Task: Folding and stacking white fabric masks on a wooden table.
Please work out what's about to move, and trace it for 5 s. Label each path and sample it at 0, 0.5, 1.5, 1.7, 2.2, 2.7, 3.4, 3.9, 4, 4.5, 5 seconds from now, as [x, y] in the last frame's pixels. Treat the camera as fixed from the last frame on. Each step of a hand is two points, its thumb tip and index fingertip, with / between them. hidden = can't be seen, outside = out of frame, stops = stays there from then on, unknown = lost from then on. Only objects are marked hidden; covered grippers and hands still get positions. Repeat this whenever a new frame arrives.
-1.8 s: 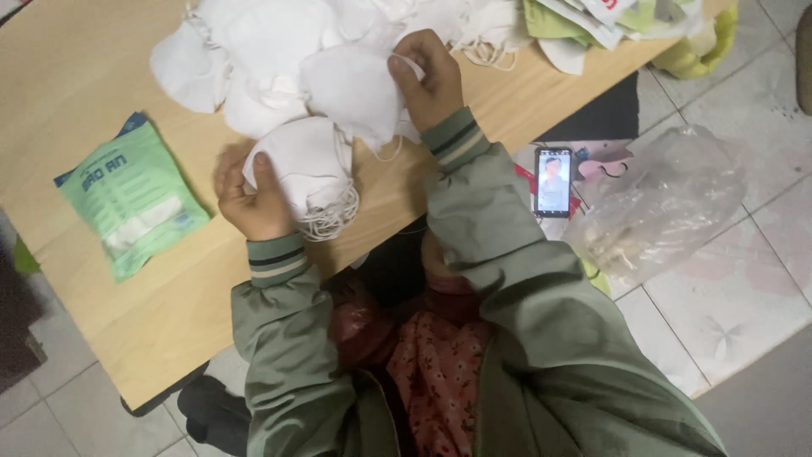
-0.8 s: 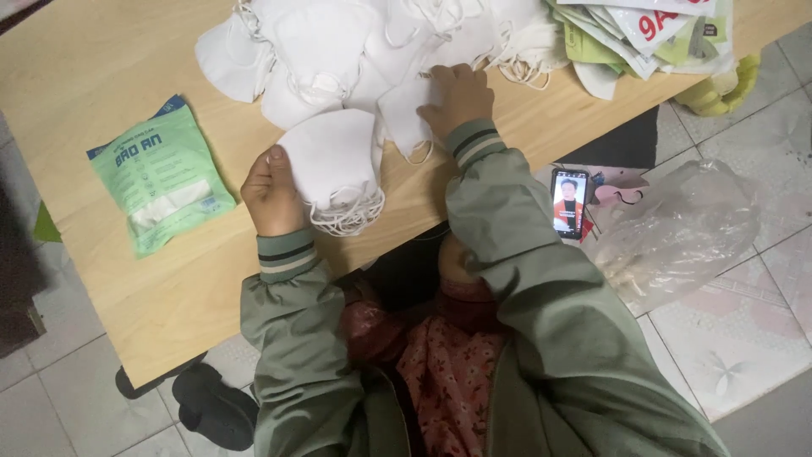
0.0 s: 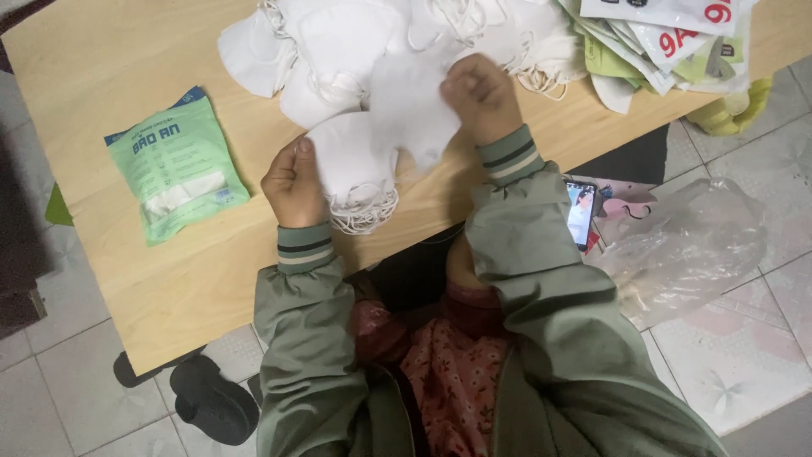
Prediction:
stack of white masks: [354, 165] [351, 176] [348, 166] [348, 167] [351, 166] [357, 172] [358, 171] [359, 175] [358, 175] [358, 190] [349, 175]
white mask: [415, 102] [348, 157] hidden hidden hidden hidden hidden hidden hidden hidden hidden
bunch of white masks: hidden hidden [324, 34] [324, 34] [361, 37] [451, 108] [539, 95] stops
white mask: hidden hidden hidden hidden hidden hidden hidden hidden hidden [362, 118] [343, 160]
left hand: [305, 145]/[310, 138] [307, 143]/[309, 133] [305, 146]/[304, 133] [307, 147]/[305, 132] [307, 147]/[305, 133] [326, 162]/[304, 130] [325, 166]/[325, 148] [326, 168]/[324, 151] [326, 168]/[324, 152] [297, 150]/[321, 151] [315, 158]/[312, 156]
right hand: [443, 88]/[449, 82] [363, 124]/[365, 119] [353, 27]/outside [350, 47]/outside [402, 43]/outside [476, 107]/[488, 75] [466, 110]/[473, 85] [478, 112]/[477, 83] [475, 113]/[477, 90] [400, 99]/[402, 88] [417, 109]/[422, 87]

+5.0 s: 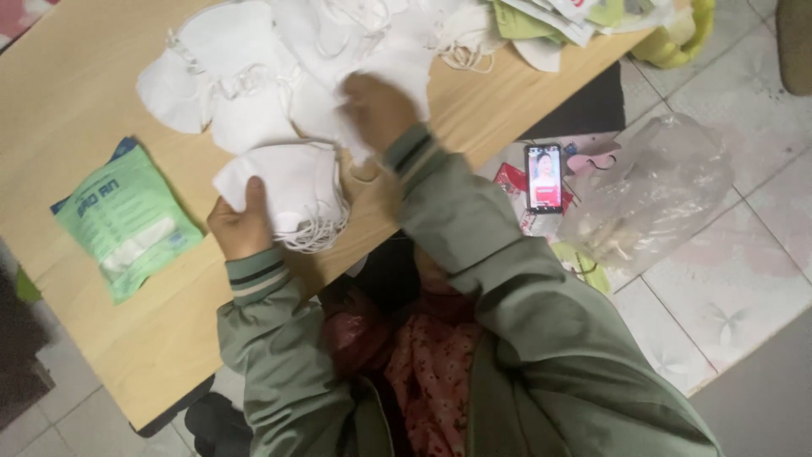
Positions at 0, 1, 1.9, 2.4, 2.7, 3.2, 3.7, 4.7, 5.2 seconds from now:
stack of white masks: [292, 190] [307, 201] [294, 192] [300, 188] [300, 187] [304, 189] [300, 189] [306, 187] [307, 186]
white mask: hidden hidden hidden [359, 92] [361, 94] [370, 93] [340, 110] hidden hidden
left hand: [251, 182]/[250, 179] [245, 182]/[216, 155] [248, 177]/[254, 166] [264, 184]/[222, 151] [265, 184]/[215, 151] [272, 182]/[264, 157] [270, 178]/[267, 164] [276, 182]/[237, 147] [275, 181]/[249, 148]
right hand: [345, 112]/[345, 89] [316, 135]/[316, 126] [288, 154]/[281, 128] [373, 108]/[370, 65] [378, 109]/[383, 65] [388, 103]/[398, 66] [359, 105]/[361, 84] [396, 93]/[390, 45] [390, 90]/[389, 49]

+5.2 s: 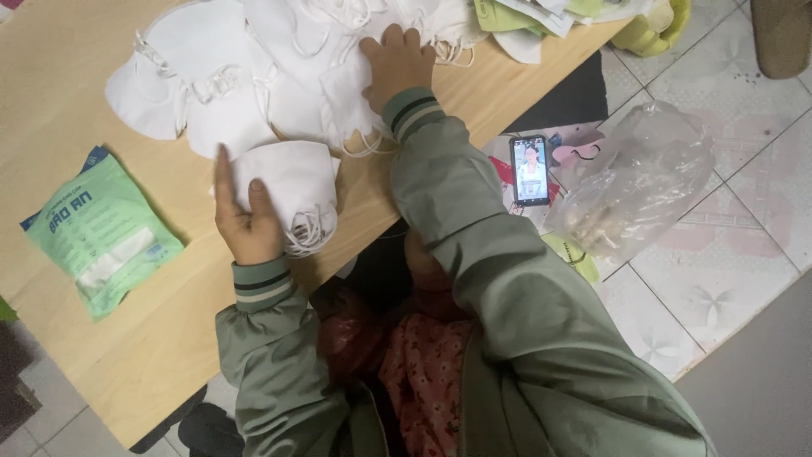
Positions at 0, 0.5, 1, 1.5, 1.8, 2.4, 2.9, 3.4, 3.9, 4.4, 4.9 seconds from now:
stack of white masks: [291, 189] [289, 190] [286, 208] [284, 217] [269, 227] [283, 202] [301, 194] [286, 204] [258, 219] [295, 215] [284, 201]
white mask: hidden [344, 98] [284, 175] [287, 171] [285, 199] [293, 186] hidden hidden hidden hidden hidden
white mask: hidden hidden hidden hidden hidden [348, 101] [345, 105] [338, 144] [315, 205] [276, 196] [257, 184]
left hand: [257, 186]/[228, 153] [260, 184]/[258, 166] [222, 178]/[252, 172] [184, 191]/[245, 184] [177, 177]/[243, 173] [266, 190]/[236, 163] [264, 193]/[265, 176] [274, 195]/[261, 176] [185, 184]/[250, 176] [249, 187]/[250, 186] [211, 188]/[217, 186]
right hand: [372, 87]/[369, 45] [369, 88]/[366, 64] [290, 179]/[282, 154] [306, 161]/[277, 142] [296, 178]/[276, 159] [363, 106]/[356, 65] [364, 100]/[359, 79] [328, 150]/[316, 123] [307, 184]/[283, 166] [261, 182]/[254, 166] [294, 183]/[308, 143]

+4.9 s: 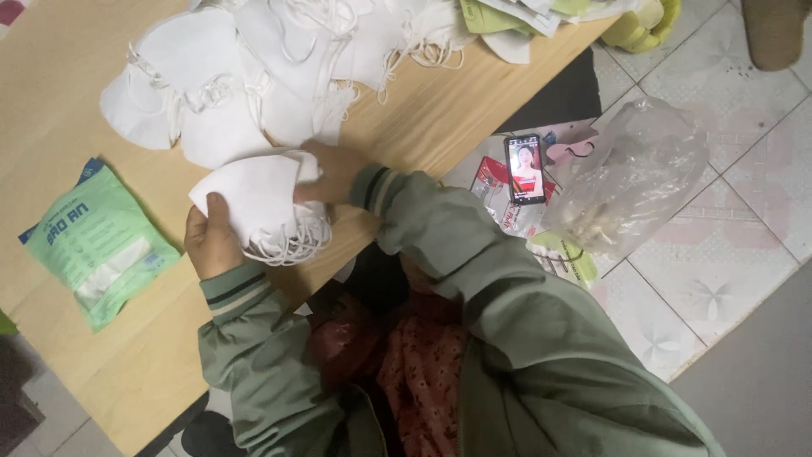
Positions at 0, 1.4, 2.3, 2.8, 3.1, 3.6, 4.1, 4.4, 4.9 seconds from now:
stack of white masks: [277, 209] [326, 127] [331, 123] stops
small stack of white masks: hidden [242, 180] [267, 193] [268, 189] [256, 181] [259, 182] [269, 190] stops
left hand: [205, 198]/[212, 196] [214, 197]/[204, 183] [222, 196]/[238, 179] [236, 192]/[239, 171] [216, 195]/[216, 179] [222, 194]/[215, 177] [226, 200]/[212, 178] [230, 199]/[225, 178] [229, 200]/[225, 178]
right hand: [288, 191]/[301, 150] [362, 88]/[362, 77] [294, 145]/[293, 133] [291, 140]/[291, 129] [304, 110]/[307, 99] [377, 98]/[385, 55] [366, 86]/[365, 79] [366, 103]/[368, 58] [368, 95]/[364, 71]

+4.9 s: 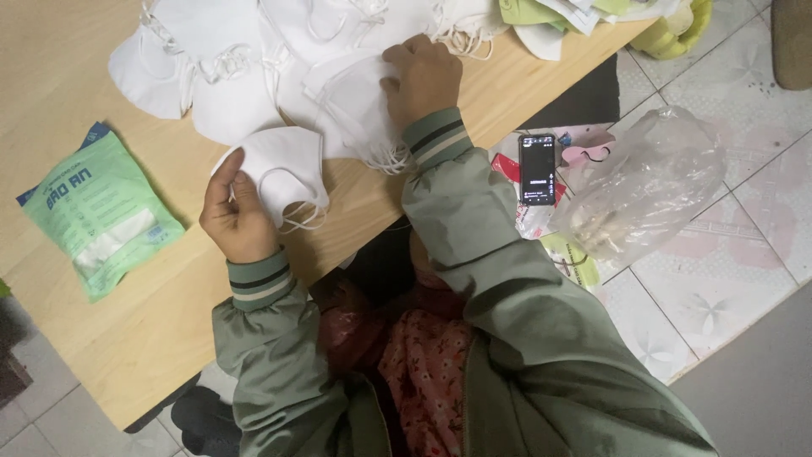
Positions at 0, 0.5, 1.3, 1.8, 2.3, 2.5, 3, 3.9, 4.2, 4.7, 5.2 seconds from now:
small stack of white masks: [282, 170] [282, 171] [287, 186] [292, 179] [304, 178] [292, 174] [286, 175] [300, 176] [303, 179] [304, 178] [286, 175]
white mask: hidden hidden hidden hidden hidden [360, 111] [354, 112] [300, 174] hidden hidden hidden
white mask: hidden hidden hidden hidden hidden hidden hidden hidden hidden [374, 105] [324, 128]
left hand: [241, 179]/[238, 156] [240, 178]/[236, 157] [244, 173]/[245, 161] [241, 173]/[216, 150] [255, 178]/[253, 155] [247, 179]/[243, 156] [245, 175]/[238, 156] [257, 174]/[235, 150] [259, 177]/[247, 151] [257, 176]/[256, 157] [238, 168]/[239, 153]
right hand: [389, 83]/[387, 58] [381, 71]/[381, 67] [295, 136]/[293, 129] [389, 96]/[406, 58] [392, 92]/[402, 84] [382, 77]/[387, 75] [366, 92]/[371, 79] [389, 70]/[401, 41] [399, 89]/[414, 54] [403, 85]/[413, 77] [343, 93]/[354, 82]

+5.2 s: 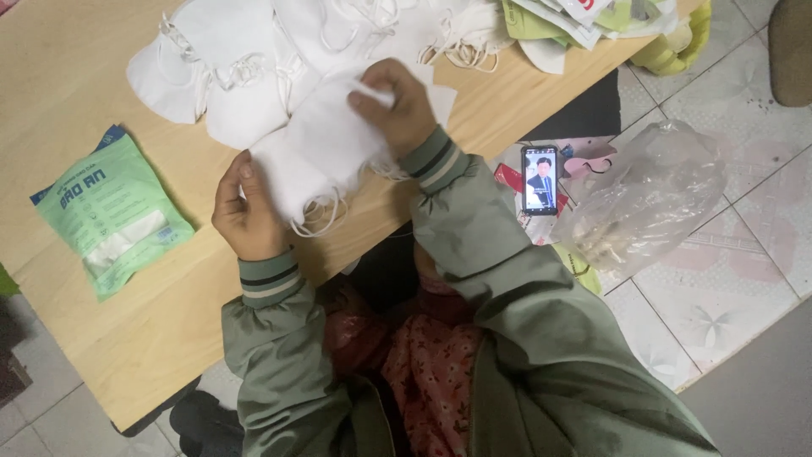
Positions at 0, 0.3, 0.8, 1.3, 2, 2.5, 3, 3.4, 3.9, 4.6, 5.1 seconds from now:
small stack of white masks: [294, 178] [303, 180] [310, 169] [310, 169] [304, 175] [289, 173] [243, 162] [302, 189] [299, 173] stops
white mask: [332, 133] [307, 165] [311, 164] hidden hidden hidden hidden hidden hidden hidden hidden
white mask: hidden hidden hidden [376, 113] [349, 103] [286, 160] hidden hidden hidden hidden hidden
white mask: hidden hidden hidden hidden [386, 182] [365, 211] [356, 171] [334, 159] [298, 166] hidden hidden
left hand: [248, 170]/[249, 156] [263, 171]/[252, 156] [262, 176]/[255, 156] [261, 176]/[255, 156] [264, 176]/[259, 159] [241, 171]/[231, 160] [197, 180]/[172, 169] [262, 171]/[262, 155] [257, 174]/[248, 157] [257, 173]/[253, 157] [259, 175]/[255, 160]
right hand: [351, 99]/[362, 89] [304, 132]/[315, 115] [397, 92]/[422, 40] [410, 76]/[406, 65] [390, 71]/[387, 63] [308, 119]/[313, 99] [347, 149]/[343, 130] [345, 129]/[344, 117] [382, 86]/[389, 72] [416, 77]/[413, 51] [401, 72]/[399, 60]

